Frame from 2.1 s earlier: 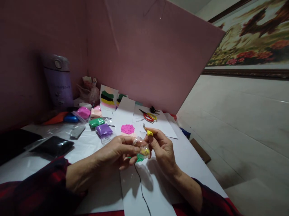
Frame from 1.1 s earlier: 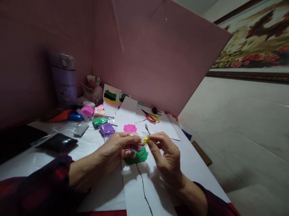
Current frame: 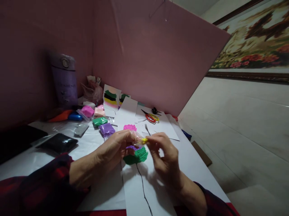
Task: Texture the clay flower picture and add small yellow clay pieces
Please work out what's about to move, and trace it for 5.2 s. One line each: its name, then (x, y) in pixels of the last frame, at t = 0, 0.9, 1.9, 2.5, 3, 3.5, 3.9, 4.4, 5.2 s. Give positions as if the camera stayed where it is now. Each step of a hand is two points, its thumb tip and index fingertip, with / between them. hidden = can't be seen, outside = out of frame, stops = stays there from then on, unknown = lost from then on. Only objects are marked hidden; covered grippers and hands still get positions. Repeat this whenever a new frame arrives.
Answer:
yellow clay lump: (144, 141) (151, 139) (149, 140) (151, 141) (149, 143) (149, 143) (153, 142) (153, 147) (154, 138)
small clear plastic bag: (136, 141) (135, 139) (135, 140) (136, 141) (135, 141) (140, 151) (140, 147) (142, 155) (135, 138)
left hand: (138, 139)/(139, 142) (144, 141)/(138, 141) (144, 144)/(141, 142) (143, 144)/(136, 143) (141, 145)/(136, 143) (147, 153)/(140, 143) (150, 154)/(142, 132) (144, 167)/(151, 136) (143, 141)/(138, 126)
right hand: (151, 143)/(146, 140) (153, 144)/(150, 139) (147, 142)/(148, 139) (148, 142)/(150, 141) (145, 144)/(149, 143) (141, 144)/(148, 144) (145, 141)/(151, 142) (146, 143)/(153, 147) (154, 143)/(153, 127)

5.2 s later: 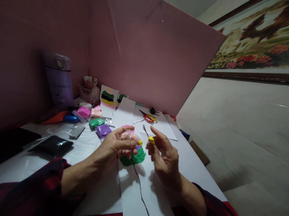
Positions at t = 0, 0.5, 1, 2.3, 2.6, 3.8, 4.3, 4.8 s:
yellow clay lump: (151, 139) (150, 139) (148, 140) (149, 139) (148, 140) (152, 138) (152, 139) (145, 141)
small clear plastic bag: (132, 139) (132, 139) (132, 139) (133, 143) (132, 142) (133, 138) (134, 140) (138, 141)
left hand: (141, 142)/(135, 127) (139, 139)/(136, 129) (141, 140)/(137, 128) (141, 141)/(139, 133) (142, 144)/(138, 133) (138, 139)/(138, 130) (137, 138)/(139, 132) (137, 136)/(141, 134)
right hand: (151, 144)/(150, 127) (151, 145)/(147, 131) (151, 144)/(145, 133) (147, 145)/(145, 136) (141, 147)/(143, 138) (152, 141)/(147, 133) (154, 141)/(152, 131) (150, 142)/(145, 139)

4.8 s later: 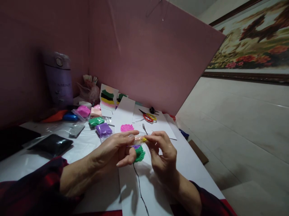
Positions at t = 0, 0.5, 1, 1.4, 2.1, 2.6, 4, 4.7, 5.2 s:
yellow clay lump: (145, 140) (151, 137) (153, 135) (144, 145) (148, 151) (146, 143) (151, 127) (153, 136) (154, 136)
small clear plastic bag: (137, 140) (137, 139) (134, 140) (127, 143) (130, 149) (134, 146) (131, 133) (132, 130) (133, 130)
left hand: (137, 135)/(140, 133) (136, 135)/(138, 129) (133, 133)/(137, 128) (132, 131)/(136, 133) (137, 138)/(139, 135) (140, 134)/(140, 133) (136, 126)/(134, 123) (133, 125)/(131, 124) (132, 124)/(131, 122)
right hand: (149, 141)/(144, 138) (154, 139)/(150, 136) (155, 137)/(152, 135) (148, 148)/(143, 145) (150, 152)/(146, 148) (150, 146)/(145, 142) (154, 127)/(148, 130) (145, 133)/(141, 132) (145, 129)/(143, 134)

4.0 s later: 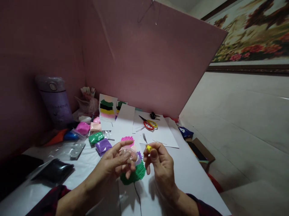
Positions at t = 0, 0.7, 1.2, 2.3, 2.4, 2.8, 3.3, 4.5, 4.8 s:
yellow clay lump: (149, 148) (151, 158) (153, 155) (150, 162) (149, 162) (148, 161) (147, 162) (145, 157) (145, 155)
small clear plastic bag: (130, 156) (130, 152) (132, 150) (129, 157) (129, 158) (130, 157) (129, 157) (132, 157) (133, 157)
left hand: (133, 151)/(132, 140) (131, 148)/(130, 140) (130, 146)/(130, 140) (136, 155)/(133, 143) (137, 156)/(133, 144) (137, 156)/(134, 144) (136, 163)/(133, 145) (132, 153)/(131, 144) (133, 152)/(132, 145)
right hand: (152, 148)/(146, 150) (143, 154)/(139, 155) (143, 149)/(142, 152) (135, 157)/(137, 163) (135, 157)/(138, 165) (139, 154)/(141, 161) (137, 156)/(140, 164) unknown

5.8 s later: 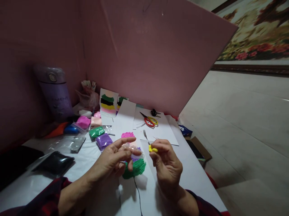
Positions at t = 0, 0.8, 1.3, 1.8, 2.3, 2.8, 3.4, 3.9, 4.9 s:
yellow clay lump: (153, 149) (143, 157) (150, 150) (145, 155) (134, 160) (136, 158) (141, 157) (140, 161) (139, 162)
left hand: (136, 150)/(135, 139) (138, 154)/(138, 141) (137, 152)/(136, 139) (136, 148)/(136, 138) (137, 155)/(135, 140) (137, 163)/(135, 143) (137, 153)/(133, 141) (133, 156)/(134, 143) (143, 162)/(139, 135)
right hand: (151, 152)/(149, 149) (145, 157)/(142, 153) (149, 153)/(146, 151) (147, 158)/(146, 157) (139, 162)/(135, 161) (139, 158)/(135, 160) (143, 157)/(142, 158) (143, 161)/(139, 160) (142, 159)/(138, 161)

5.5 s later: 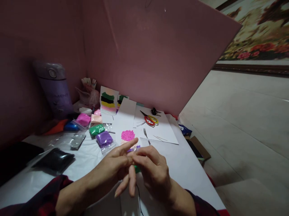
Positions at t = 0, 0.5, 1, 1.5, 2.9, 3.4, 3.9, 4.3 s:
yellow clay lump: (137, 160) (135, 160) (145, 148) (147, 147) (146, 147) (149, 144) (163, 132) (168, 131)
small clear plastic bag: (135, 150) (135, 150) (137, 155) (139, 152) (137, 149) (138, 145) (154, 124) (161, 126)
left hand: (136, 154)/(136, 140) (136, 151)/(136, 139) (135, 145)/(135, 136) (137, 148)/(135, 150) (137, 148)/(133, 143) (129, 140)/(127, 139) (124, 137)/(123, 146) (122, 138)/(120, 147)
right hand: (139, 161)/(132, 159) (142, 158)/(135, 157) (146, 147)/(145, 150) (148, 140)/(147, 147) (148, 141)/(146, 146) (149, 138)/(150, 143) (164, 127)/(164, 130) (167, 126)/(169, 130)

